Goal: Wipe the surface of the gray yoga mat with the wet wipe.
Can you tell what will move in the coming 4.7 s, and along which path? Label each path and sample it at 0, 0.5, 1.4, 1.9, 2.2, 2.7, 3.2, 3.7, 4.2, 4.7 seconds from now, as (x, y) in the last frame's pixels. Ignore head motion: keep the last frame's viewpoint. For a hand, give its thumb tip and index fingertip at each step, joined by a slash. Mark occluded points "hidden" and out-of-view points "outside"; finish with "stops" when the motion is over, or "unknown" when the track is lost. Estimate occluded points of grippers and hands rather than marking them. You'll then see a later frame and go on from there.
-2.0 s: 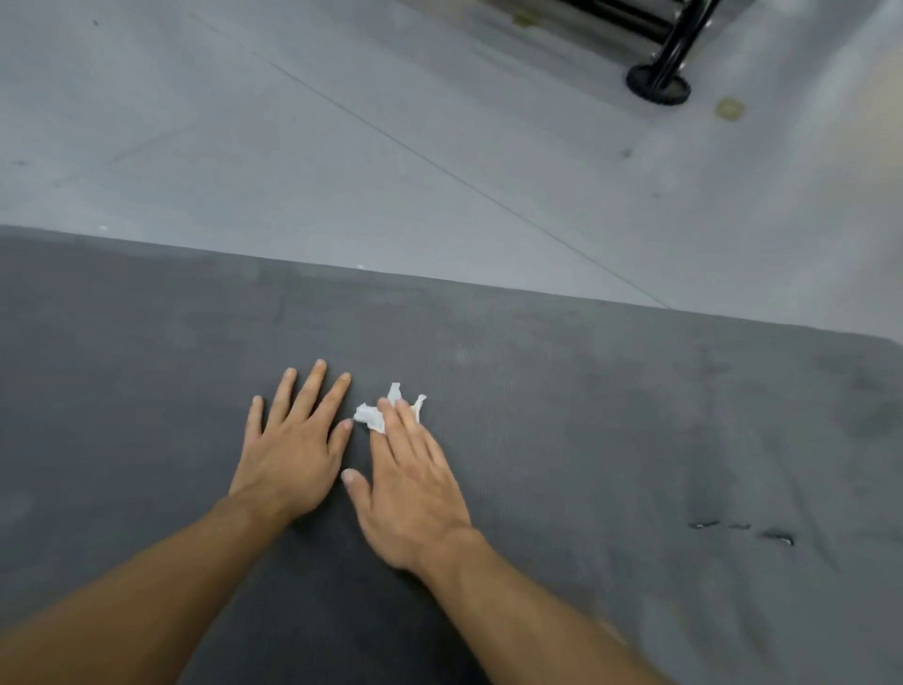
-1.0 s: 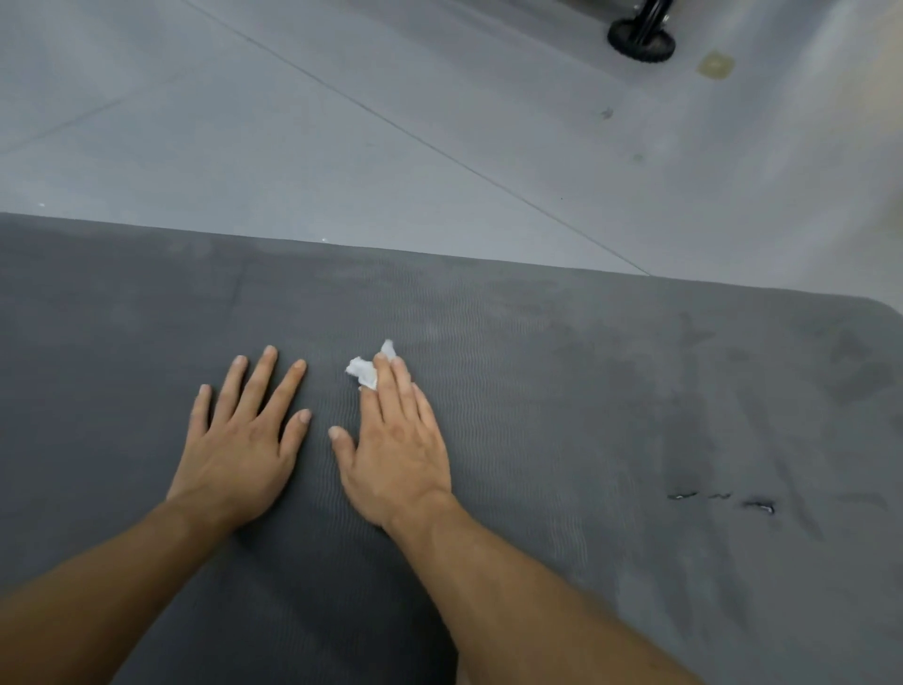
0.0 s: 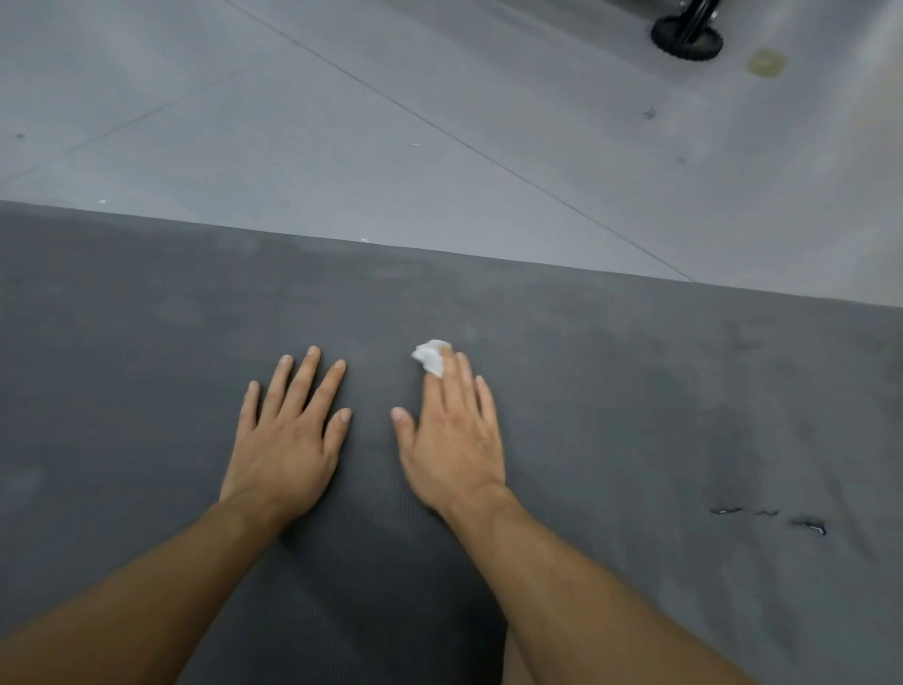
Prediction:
white wet wipe: (432, 356) (406, 360) (420, 351) (406, 423) (481, 466) (374, 609) (533, 481) (422, 633) (480, 600) (596, 534)
left hand: (341, 407)/(335, 359) (340, 420)/(330, 375) (346, 428)/(343, 381) (344, 415)/(338, 366) (344, 504)/(334, 440) (341, 544)/(337, 463) (338, 557)/(335, 482) (340, 555)/(339, 486) (346, 566)/(347, 497) (397, 598)/(404, 522)
right hand: (402, 408)/(437, 350) (391, 411)/(412, 353) (412, 386)/(427, 348) (397, 488)/(413, 420) (462, 531)/(487, 454) outside/(371, 598) (508, 543)/(539, 473) outside/(422, 622) outside/(477, 597) (580, 605)/(600, 528)

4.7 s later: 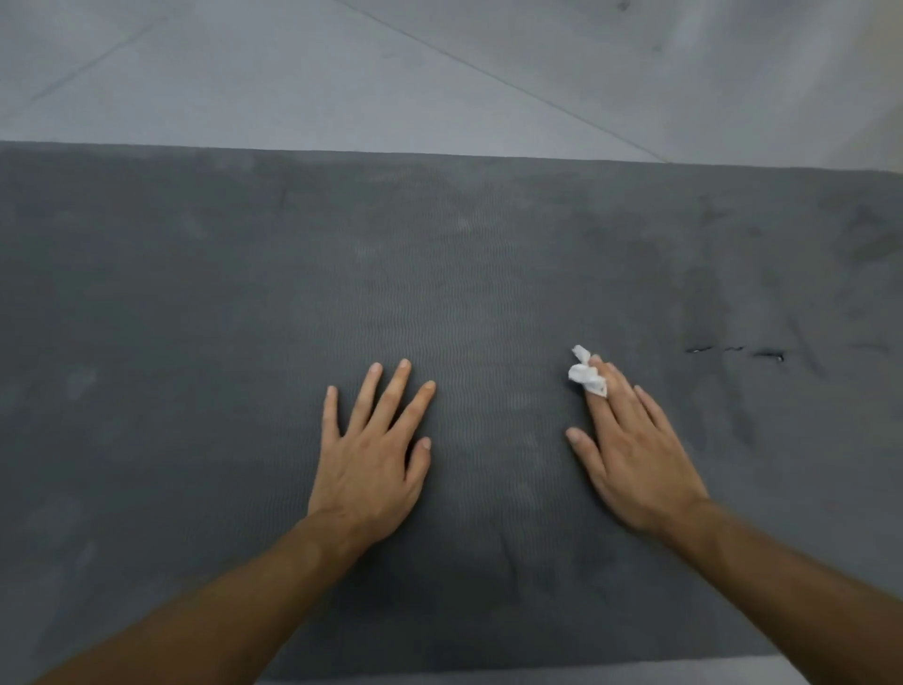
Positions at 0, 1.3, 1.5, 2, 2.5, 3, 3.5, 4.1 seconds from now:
white wet wipe: (586, 373) (504, 531) (536, 503) (577, 482) (666, 418) (559, 541) (712, 411) (486, 507)
right hand: (575, 428)/(589, 370) (511, 626)/(506, 527) (550, 564)/(539, 487) (583, 566)/(576, 479) (665, 470)/(667, 413) (583, 630)/(560, 535) (705, 467)/(710, 407) (520, 565)/(491, 496)

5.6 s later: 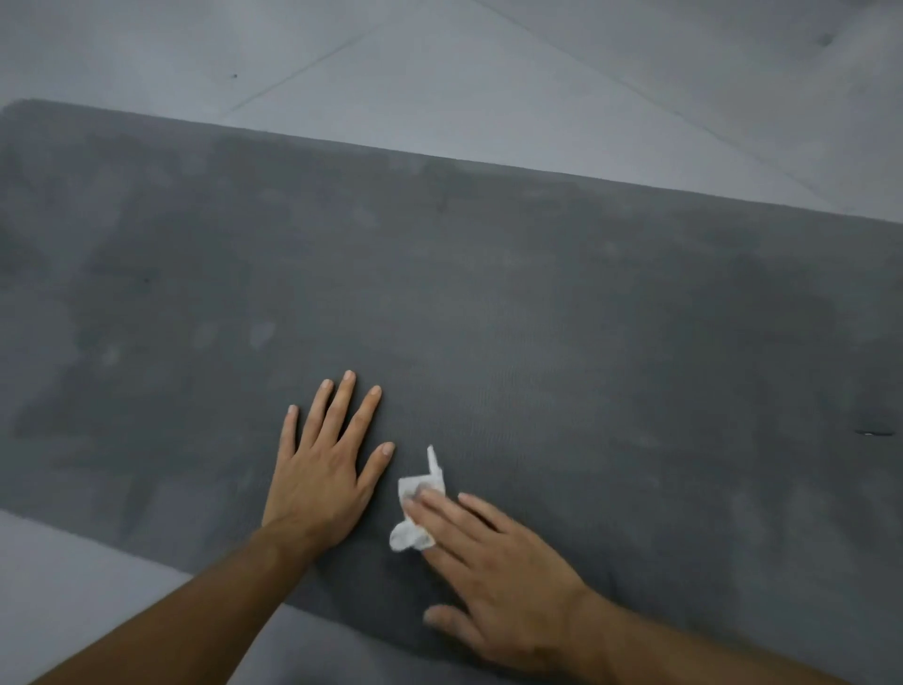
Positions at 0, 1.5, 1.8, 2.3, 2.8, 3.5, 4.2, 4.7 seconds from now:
white wet wipe: (419, 506) (511, 369) (408, 542) (619, 327) (443, 519) (479, 438) (546, 357) (429, 464)
left hand: (384, 442)/(370, 384) (369, 446)/(348, 390) (368, 447)/(346, 389) (369, 445)/(346, 389) (370, 446)/(362, 393) stops
right hand: (427, 599)/(419, 516) (496, 438)/(513, 369) (423, 623)/(407, 541) (590, 376)/(624, 333) (464, 607)/(450, 521) (473, 527)/(474, 448) (539, 419)/(556, 365) (455, 533)/(440, 468)

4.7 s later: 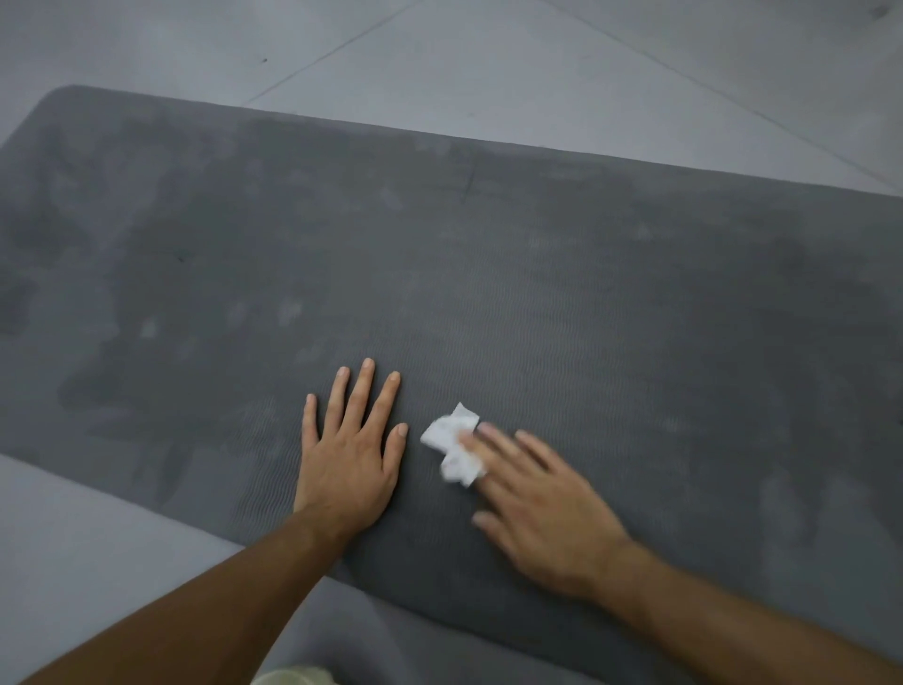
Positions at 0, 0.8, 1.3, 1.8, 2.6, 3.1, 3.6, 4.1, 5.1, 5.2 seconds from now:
white wet wipe: (454, 442) (459, 411) (645, 285) (495, 321) (474, 269) (503, 208) (460, 210) (493, 192) (592, 192) (549, 203)
left hand: (396, 422)/(387, 373) (399, 416)/(392, 365) (406, 398)/(394, 343) (403, 392)/(388, 343) stops
right hand: (479, 510)/(464, 446) (475, 488)/(467, 423) (619, 340)/(649, 302) (502, 375)/(508, 327) (480, 317)/(485, 277) (472, 251)/(491, 218) (456, 254)/(465, 222) (477, 234)/(494, 198) (569, 233)/(596, 203) (531, 249)/(553, 212)

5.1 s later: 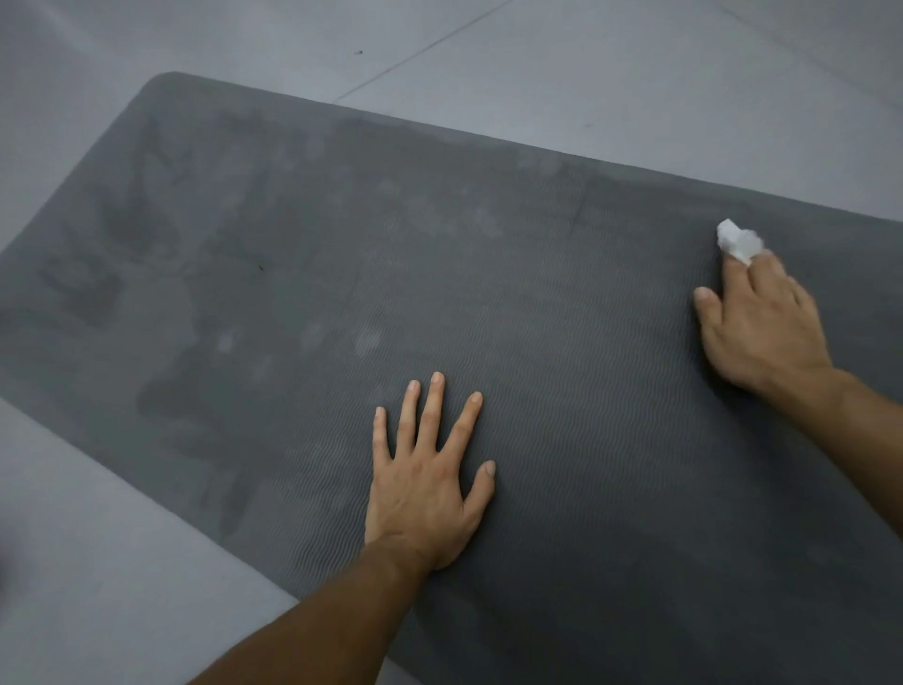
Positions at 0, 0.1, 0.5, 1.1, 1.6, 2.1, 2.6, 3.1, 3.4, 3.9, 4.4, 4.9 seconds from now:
white wet wipe: (738, 242) (681, 250) (502, 350) (780, 268) (536, 362) (769, 282) (569, 344) (659, 320) (757, 301) (550, 430) (775, 321) (584, 411)
right hand: (702, 290)/(737, 252) (652, 305)/(679, 257) (518, 419)/(508, 360) (751, 321)/(787, 289) (538, 442)/(535, 381) (743, 335)/(774, 301) (554, 421)/(563, 360) (668, 388)/(676, 339) (728, 369)/(758, 323) (572, 523)/(558, 453) (769, 379)/(797, 342) (572, 497)/(568, 425)

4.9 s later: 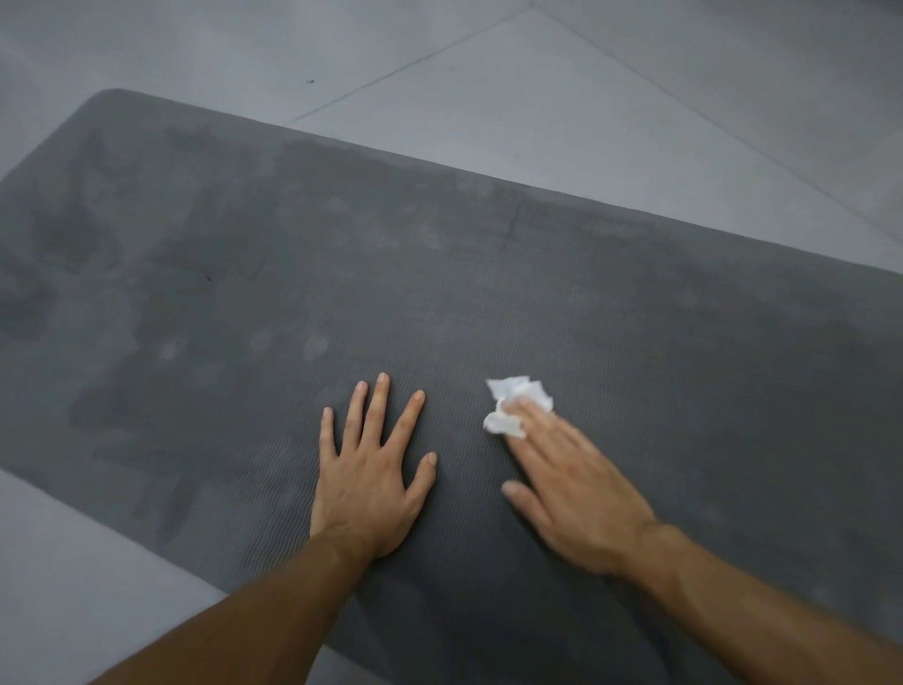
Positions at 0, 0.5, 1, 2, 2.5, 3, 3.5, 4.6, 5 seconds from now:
white wet wipe: (515, 403) (573, 364) (614, 349) (621, 359) (550, 412) (652, 356) (507, 474) (467, 567) (548, 496)
right hand: (505, 480)/(503, 416) (578, 423)/(584, 376) (594, 408)/(600, 357) (593, 421)/(606, 361) (549, 486)/(558, 421) (607, 418)/(635, 365) (510, 564)/(508, 486) (491, 668)/(472, 574) (564, 574)/(558, 498)

